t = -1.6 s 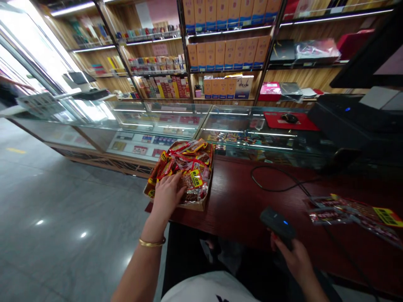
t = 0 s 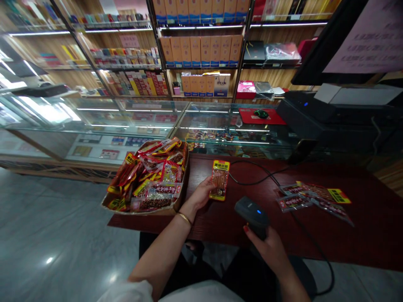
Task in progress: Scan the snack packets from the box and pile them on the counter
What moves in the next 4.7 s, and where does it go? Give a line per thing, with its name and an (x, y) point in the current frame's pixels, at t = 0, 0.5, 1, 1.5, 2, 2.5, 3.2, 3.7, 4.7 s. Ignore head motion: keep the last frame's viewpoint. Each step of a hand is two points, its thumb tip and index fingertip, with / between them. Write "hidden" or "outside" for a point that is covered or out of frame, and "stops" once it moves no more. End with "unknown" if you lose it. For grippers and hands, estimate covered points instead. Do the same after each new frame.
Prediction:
black barcode scanner: (253, 216) (253, 209) (252, 207) (253, 207) (245, 200) (242, 195) (250, 204) (250, 210) (252, 215)
long yellow-ended snack packet: (219, 180) (213, 174) (209, 173) (211, 174) (211, 178) (213, 179) (212, 178) (217, 179) (301, 202)
left hand: (217, 187)/(219, 176) (213, 180)/(210, 167) (212, 176)/(214, 174) (214, 180)/(213, 174) (215, 181)/(215, 174) (205, 171)/(217, 174) (201, 170)/(213, 171) (216, 177)/(221, 176) (156, 184)/(158, 178)
right hand: (245, 226)/(245, 225) (247, 218)/(248, 219) (246, 216)/(246, 215) (247, 214)/(245, 214) (238, 206)/(238, 212) (235, 202)/(236, 207) (243, 212)/(241, 216) (245, 219)/(247, 221) (243, 230)/(246, 229)

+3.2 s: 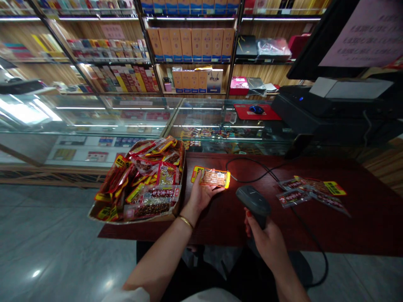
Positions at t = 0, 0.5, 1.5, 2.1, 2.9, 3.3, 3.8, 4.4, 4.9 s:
black barcode scanner: (254, 204) (254, 210) (256, 215) (254, 219) (262, 219) (254, 220) (244, 222) (245, 219) (282, 232)
long yellow-ended snack packet: (211, 178) (217, 179) (303, 198) stops
small clear dark snack packet: (161, 193) (161, 193) (161, 193) (159, 190) (220, 183) (218, 183) (217, 183) (219, 181) (295, 179)
left hand: (200, 170)/(212, 170) (216, 177)/(220, 176) (152, 189)/(153, 182) (151, 195)/(151, 190) (213, 184)/(214, 177) (207, 178)/(213, 177) (203, 177)/(212, 177) (209, 181)/(211, 175) (282, 173)/(286, 176)
right hand: (247, 213)/(245, 216) (250, 221)/(252, 221) (248, 231)/(250, 230) (249, 234)/(251, 229) (254, 231)/(255, 235) (248, 231)/(245, 235) (240, 235)/(238, 240) (243, 233)/(240, 234) (276, 241)/(270, 248)

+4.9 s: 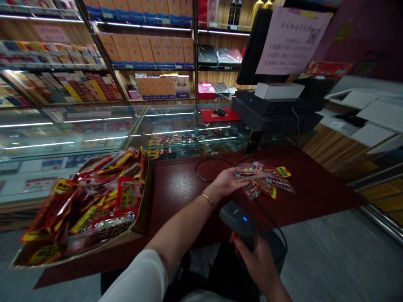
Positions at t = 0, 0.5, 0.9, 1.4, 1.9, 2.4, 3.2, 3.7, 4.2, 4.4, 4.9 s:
black barcode scanner: (239, 222) (223, 218) (211, 222) (219, 218) (222, 219) (215, 219) (215, 220) (217, 220) (236, 221) (248, 223) (218, 220)
small clear dark snack packet: (247, 172) (236, 176) (236, 176) (236, 176) (236, 176) (236, 176) (236, 176) (236, 176) (236, 176) hidden hidden
small red-bordered snack packet: (128, 194) (128, 194) (127, 200) (143, 202) (178, 190) (180, 190) (178, 190) (177, 191) (214, 184) (245, 178) (241, 177)
left hand: (239, 169)/(242, 170) (143, 207)/(149, 198) (120, 213)/(116, 211) (144, 216)/(134, 197) (178, 191)/(179, 188) (181, 186)/(181, 187) (182, 185)/(180, 188) (182, 185)/(180, 188) (215, 184)/(215, 179) (238, 175)/(241, 173) (87, 227)/(85, 220)
right hand: (233, 233)/(232, 240) (216, 234)/(218, 237) (204, 240)/(207, 241) (213, 234)/(215, 237) (216, 236)/(218, 239) (209, 231)/(210, 228) (211, 232)/(213, 230) (212, 232)/(214, 231) (230, 237)/(231, 238) (241, 239)/(241, 239) (213, 237)/(215, 234)

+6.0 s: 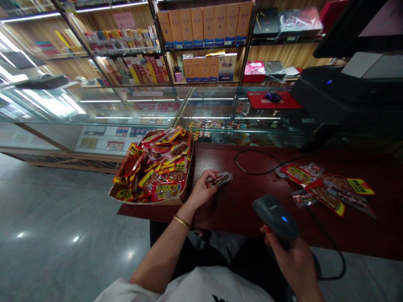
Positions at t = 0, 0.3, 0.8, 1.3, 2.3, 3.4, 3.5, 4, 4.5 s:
black barcode scanner: (276, 218) (268, 216) (262, 210) (260, 210) (318, 236) (258, 208) (256, 210) (268, 213) (262, 216)
small clear dark snack packet: (219, 180) (220, 182) (223, 185) (224, 185) (301, 171) (305, 173) stops
small red-bordered snack packet: (166, 192) (166, 192) (166, 192) (166, 192) (166, 192) (169, 191) (169, 192) (196, 183) (226, 179)
left hand: (219, 187)/(215, 181) (214, 190)/(216, 173) (218, 189)/(219, 172) (219, 189)/(218, 171) (309, 196)/(313, 179) (161, 193)/(158, 185) (161, 195)/(159, 181) (190, 178)/(188, 174) (225, 177)/(218, 168)
right hand: (266, 231)/(263, 232) (258, 227)/(257, 227) (256, 220)/(254, 218) (254, 219)/(253, 222) (307, 242)/(298, 245) (248, 223)/(248, 221) (246, 224)/(246, 222) (257, 225)/(256, 227) (256, 228)/(254, 222)

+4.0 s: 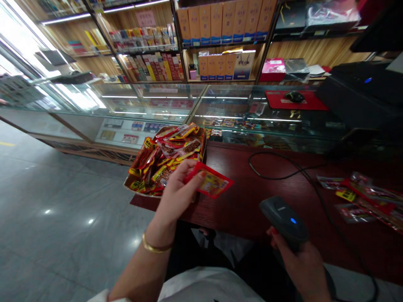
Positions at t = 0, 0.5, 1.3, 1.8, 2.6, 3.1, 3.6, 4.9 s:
black barcode scanner: (284, 221) (276, 222) (275, 223) (276, 221) (295, 232) (269, 222) (278, 222) (275, 226)
small red-bordered snack packet: (210, 180) (238, 179) (232, 177) (232, 178) (335, 199) stops
orange spicy-strip snack packet: hidden (174, 180) (174, 180) (174, 180) (174, 180) (176, 180) (186, 171) (231, 177)
left hand: (205, 174)/(201, 171) (238, 177)/(230, 168) (234, 169)/(231, 164) (237, 170)/(233, 166) (246, 181)/(253, 178) (175, 184)/(166, 166) (182, 177)/(183, 173) (223, 171)/(224, 169)
right hand: (271, 232)/(269, 233) (269, 235)/(266, 228) (268, 233)/(266, 229) (272, 233)/(268, 229) (283, 241)/(280, 238) (261, 235)/(260, 231) (269, 234)/(268, 231) (266, 236)/(264, 232)

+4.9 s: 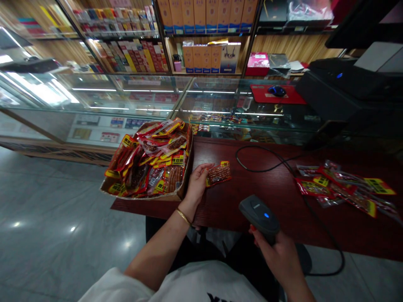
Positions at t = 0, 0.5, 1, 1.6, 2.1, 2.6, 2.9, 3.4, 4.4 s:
black barcode scanner: (260, 217) (261, 217) (274, 221) (278, 220) (255, 214) (254, 213) (259, 211) (263, 205) (267, 200)
orange spicy-strip snack packet: (218, 174) (218, 174) (250, 178) (329, 179) stops
small red-bordered snack packet: hidden hidden hidden hidden hidden hidden hidden (129, 161) (224, 154)
left hand: (210, 168)/(211, 166) (210, 167)/(211, 165) (245, 169)/(245, 167) (232, 179)/(240, 174) (155, 161)/(146, 139) (151, 170)/(152, 160) (141, 181)/(146, 174) (123, 175)/(129, 166) (227, 156)/(226, 152)
right hand: (252, 228)/(250, 224) (255, 229)/(252, 229) (269, 231)/(262, 226) (266, 231)/(264, 231) (246, 228)/(245, 225) (247, 227)/(246, 223) (251, 225)/(251, 222) (253, 216)/(255, 215) (258, 209)/(258, 205)

